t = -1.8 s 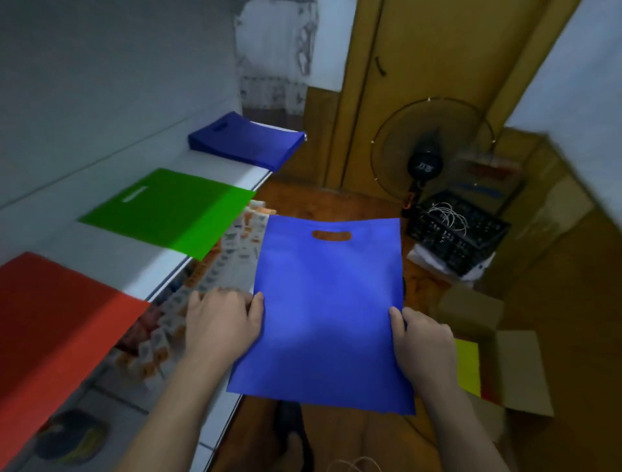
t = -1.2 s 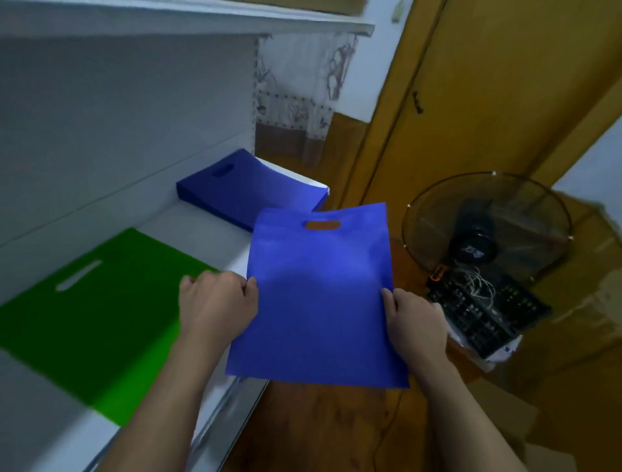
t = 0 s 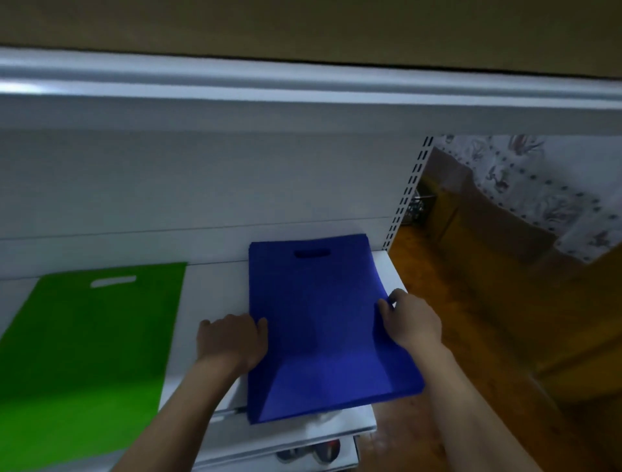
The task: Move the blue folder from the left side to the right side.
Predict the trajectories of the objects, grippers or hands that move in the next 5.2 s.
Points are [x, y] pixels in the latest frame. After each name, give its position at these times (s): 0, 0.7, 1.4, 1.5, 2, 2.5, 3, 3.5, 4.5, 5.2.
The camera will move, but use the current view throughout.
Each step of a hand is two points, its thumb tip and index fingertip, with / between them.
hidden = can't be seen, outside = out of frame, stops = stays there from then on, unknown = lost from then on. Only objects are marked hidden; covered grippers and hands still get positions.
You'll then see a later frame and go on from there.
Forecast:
blue flat bag with handle slot: [324, 326] [318, 321] hidden hidden hidden hidden hidden hidden hidden [283, 301]
left hand: [264, 313]/[249, 340] [254, 310]/[236, 332] outside unknown
right hand: [379, 295]/[388, 301] [367, 294]/[391, 287] outside outside unknown

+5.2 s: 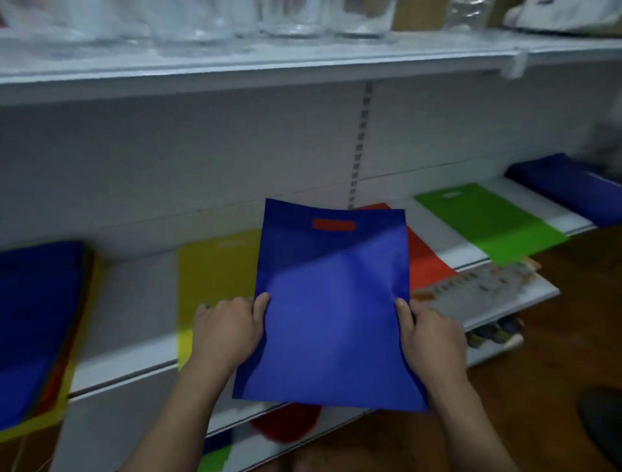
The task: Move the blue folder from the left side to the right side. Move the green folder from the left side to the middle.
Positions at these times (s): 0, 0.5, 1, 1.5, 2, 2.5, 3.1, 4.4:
blue flat bag with handle slot: [332, 307] [534, 347] outside outside [603, 195] [588, 202] [582, 204] hidden
left hand: [266, 289]/[250, 323] [475, 302]/[448, 319] [583, 269]/[549, 275] [600, 205]/[573, 219] [579, 185]/[567, 197] [575, 192]/[564, 205] [569, 194]/[563, 207] [511, 437]/[489, 468]
right hand: [401, 299]/[410, 326] outside outside outside outside [620, 179]/outside [613, 180]/[611, 186] [487, 349]/[448, 337]

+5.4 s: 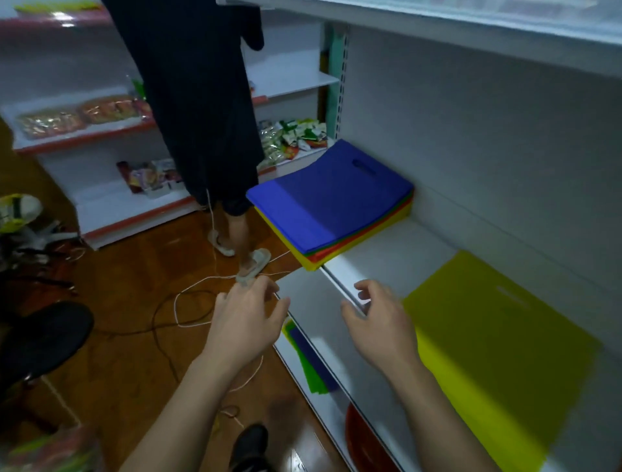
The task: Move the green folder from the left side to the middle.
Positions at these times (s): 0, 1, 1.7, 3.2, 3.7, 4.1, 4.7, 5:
blue flat bag with handle slot: [330, 195] [335, 214] [406, 299] hidden hidden hidden hidden hidden
left hand: [290, 291]/[279, 285] [308, 188]/[288, 187] [370, 228]/[355, 235] unknown
right hand: [345, 298]/[353, 286] [359, 225]/[362, 243] [465, 338]/[450, 366] unknown

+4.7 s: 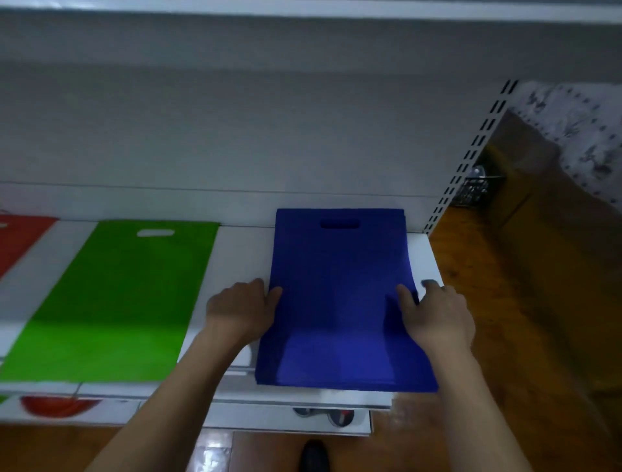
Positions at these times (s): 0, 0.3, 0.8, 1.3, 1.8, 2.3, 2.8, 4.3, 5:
blue flat bag with handle slot: [342, 297] [347, 274] stops
left hand: [277, 282]/[259, 293] [207, 310]/[193, 317] outside outside outside outside outside outside outside
right hand: [403, 284]/[422, 287] [277, 294]/[291, 273] outside outside outside outside outside outside outside

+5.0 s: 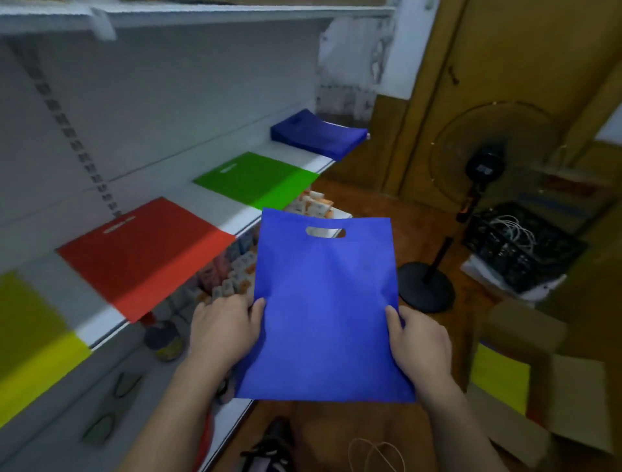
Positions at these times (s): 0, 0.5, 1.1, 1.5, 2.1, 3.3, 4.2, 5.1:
blue flat bag with handle slot: [326, 307] [368, 213] [343, 139] [330, 130] [325, 136] [317, 133] stops
left hand: [262, 297]/[252, 308] [326, 194]/[316, 205] [312, 135]/[306, 144] [311, 133]/[309, 144] [306, 138]/[306, 148] [320, 225]/[318, 239] outside unknown
right hand: [390, 304]/[394, 329] [415, 203]/[421, 218] [372, 129]/[380, 137] [342, 111]/[348, 119] [334, 122]/[339, 127] [321, 195]/[296, 201] outside outside

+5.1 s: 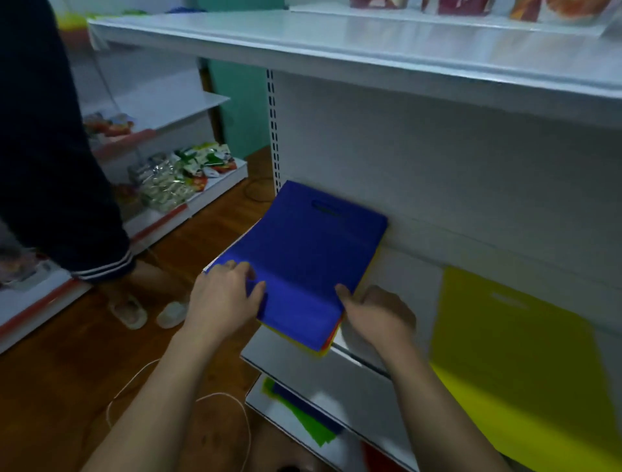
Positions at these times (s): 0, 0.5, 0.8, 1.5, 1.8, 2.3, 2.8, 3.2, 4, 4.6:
blue flat bag with handle slot: [303, 263] [313, 265] [312, 264] [412, 322] outside hidden hidden hidden hidden outside
left hand: [265, 277]/[252, 273] [273, 249]/[242, 240] [277, 255]/[255, 255] [353, 280]/[335, 287] [560, 416]/[511, 414] outside unknown
right hand: [339, 283]/[365, 301] [349, 282]/[359, 301] [343, 282]/[353, 307] [498, 354]/[502, 404] outside unknown

